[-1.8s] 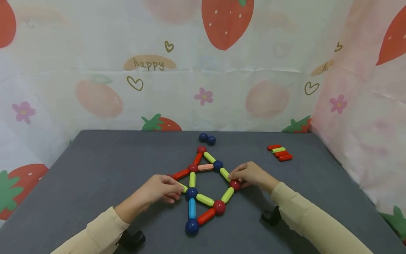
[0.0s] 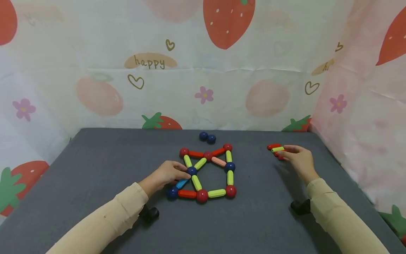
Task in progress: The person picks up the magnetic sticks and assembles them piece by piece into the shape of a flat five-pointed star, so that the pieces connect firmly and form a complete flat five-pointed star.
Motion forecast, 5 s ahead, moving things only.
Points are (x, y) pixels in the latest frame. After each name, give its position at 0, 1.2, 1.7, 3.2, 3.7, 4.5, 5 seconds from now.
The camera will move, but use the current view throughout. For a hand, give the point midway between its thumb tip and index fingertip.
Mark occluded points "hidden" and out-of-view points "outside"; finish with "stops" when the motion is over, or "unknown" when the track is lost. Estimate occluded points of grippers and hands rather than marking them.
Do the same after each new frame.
red magnetic stick: (282, 159) (282, 158) (278, 165) (212, 208) stops
right hand: (272, 148) (278, 156) (271, 164) (209, 203) (206, 203) (255, 159) (273, 149)

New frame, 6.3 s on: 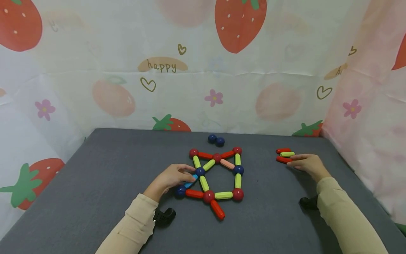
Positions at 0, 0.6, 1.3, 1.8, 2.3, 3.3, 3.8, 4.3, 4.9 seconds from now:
red magnetic stick: (218, 210) (218, 210) (218, 210) (218, 210) (218, 210) (218, 209) (218, 209) (217, 209) (207, 211)
red magnetic stick: (284, 160) (279, 164) (257, 196) (250, 206) (243, 208) (240, 209) (238, 208) (237, 209) (228, 215)
left hand: (194, 172) (194, 172) (194, 172) (194, 172) (194, 171) (217, 204) (218, 205) (181, 178) (180, 178)
right hand: (280, 158) (272, 162) (251, 191) (245, 201) (239, 203) (237, 203) (234, 203) (238, 187) (238, 184)

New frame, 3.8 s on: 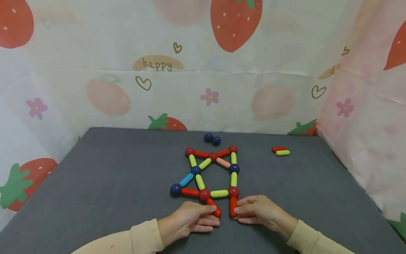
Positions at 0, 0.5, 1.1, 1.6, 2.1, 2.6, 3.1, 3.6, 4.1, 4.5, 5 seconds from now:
red magnetic stick: (214, 207) (213, 208) (203, 210) stops
red magnetic stick: (233, 207) (233, 207) (224, 213) stops
dark blue magnetic ball: (208, 138) (208, 138) (208, 138) (208, 138) (208, 138) (208, 138) (209, 141) (205, 139) (198, 144) (197, 164) (199, 189)
left hand: (214, 203) (177, 177) (176, 178) (191, 137) (198, 132) (204, 133) (207, 138) (203, 137) (196, 142) (195, 160) (198, 184)
right hand: (230, 202) (234, 185) (234, 183) (236, 165) (234, 166) (234, 167) (233, 167) (234, 167) (234, 167) (233, 175) (227, 200)

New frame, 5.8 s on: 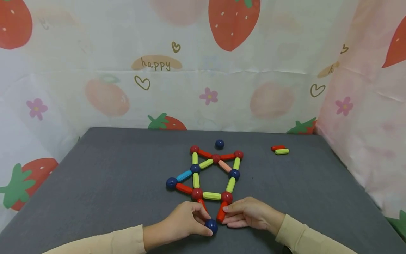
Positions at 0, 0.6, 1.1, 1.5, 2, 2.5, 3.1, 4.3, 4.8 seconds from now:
magnetic stick-and-ball star assembly: (212, 179) (212, 179) (212, 179) (212, 179) (212, 179) (212, 179) (212, 181) (208, 184) (206, 185)
red magnetic stick: (203, 206) (203, 206) (203, 206) (203, 206) (204, 208) (204, 208) (203, 208) (193, 211) (184, 206)
red magnetic stick: (222, 212) (222, 211) (221, 211) (220, 210) (219, 210) (219, 209) (219, 210) (208, 216) (197, 215)
dark blue magnetic ball: (211, 227) (213, 226) (214, 225) (213, 227) (211, 225) (210, 225) (210, 224) (194, 229) (182, 224)
left hand: (209, 219) (212, 220) (210, 216) (196, 203) (202, 201) (201, 201) (192, 193) (188, 193) (184, 188)
right hand: (218, 203) (218, 203) (218, 203) (218, 204) (217, 203) (217, 203) (227, 191) (240, 158) (266, 149)

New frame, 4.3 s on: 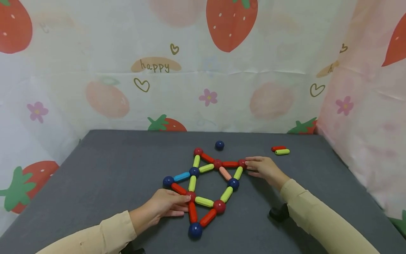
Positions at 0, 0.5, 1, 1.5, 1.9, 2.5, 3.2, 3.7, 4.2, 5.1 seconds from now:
magnetic stick-and-ball star assembly: (209, 185) (206, 187) (206, 186) (201, 183) stops
red magnetic stick: (193, 212) (184, 208) (183, 207) (172, 197) (171, 195) stops
red magnetic stick: (208, 218) (197, 217) (196, 217) (182, 208) (181, 206) stops
dark blue magnetic ball: (195, 231) (182, 226) (181, 226) (166, 213) (164, 210) stops
yellow-green magnetic stick: (282, 152) (282, 152) (282, 152) (279, 153) (275, 152) (271, 153) (239, 184) (219, 203) (206, 210) (207, 210)
left hand: (188, 194) (184, 189) (184, 189) (176, 179) (176, 176) stops
right hand: (240, 159) (266, 150) (279, 143) (276, 149) (272, 152) (266, 154) (237, 184) (219, 202) (208, 209) (232, 173)

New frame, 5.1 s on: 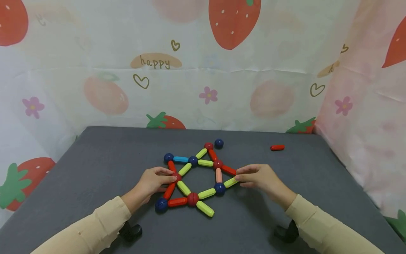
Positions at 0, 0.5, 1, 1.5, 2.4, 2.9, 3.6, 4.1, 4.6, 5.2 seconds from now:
red magnetic stick: (277, 147) (277, 147) (277, 147) (277, 147) (274, 148) (271, 150) (257, 175) (238, 197) (227, 202) (223, 202)
right hand: (231, 171) (260, 151) (272, 145) (276, 142) (270, 146) (266, 151) (251, 175) (232, 194) (223, 197) (221, 194)

